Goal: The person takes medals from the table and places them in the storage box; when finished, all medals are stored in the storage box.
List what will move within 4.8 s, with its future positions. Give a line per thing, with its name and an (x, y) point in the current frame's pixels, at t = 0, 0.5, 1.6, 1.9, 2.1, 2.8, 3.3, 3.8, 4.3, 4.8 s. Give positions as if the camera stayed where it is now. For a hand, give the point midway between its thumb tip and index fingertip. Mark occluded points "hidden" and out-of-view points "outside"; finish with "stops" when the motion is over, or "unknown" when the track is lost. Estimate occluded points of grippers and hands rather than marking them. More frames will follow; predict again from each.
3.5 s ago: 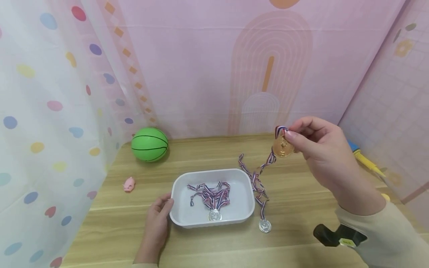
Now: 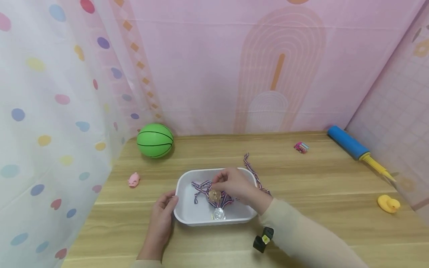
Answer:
gold medal with striped ribbon: (215, 195) (218, 213) stops
silver medal with striped ribbon: hidden hidden hidden (269, 227) (269, 227) (269, 227) (269, 227) (272, 221) (281, 207) (285, 199)
right hand: (202, 185) (209, 202) (210, 204) (216, 196) (234, 190) (260, 214) (257, 217) (260, 213) (267, 200) (272, 192)

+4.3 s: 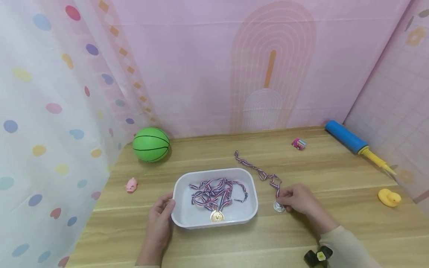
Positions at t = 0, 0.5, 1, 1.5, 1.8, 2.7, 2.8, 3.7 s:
silver medal with striped ribbon: (280, 206) (284, 198) (284, 199) (286, 199) (287, 198) (281, 191) (279, 186) (276, 147)
right hand: (266, 199) (270, 191) (269, 195) (270, 193) (271, 191) (270, 183) (268, 178) (264, 139)

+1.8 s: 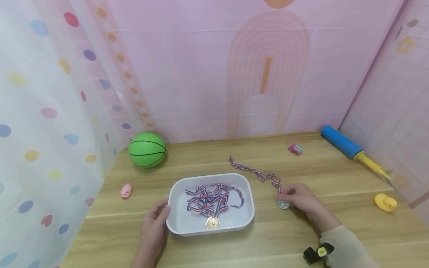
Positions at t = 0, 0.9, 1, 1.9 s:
silver medal with striped ribbon: (284, 203) (278, 196) (276, 191) (272, 151)
right hand: (268, 196) (266, 188) (264, 183) (260, 143)

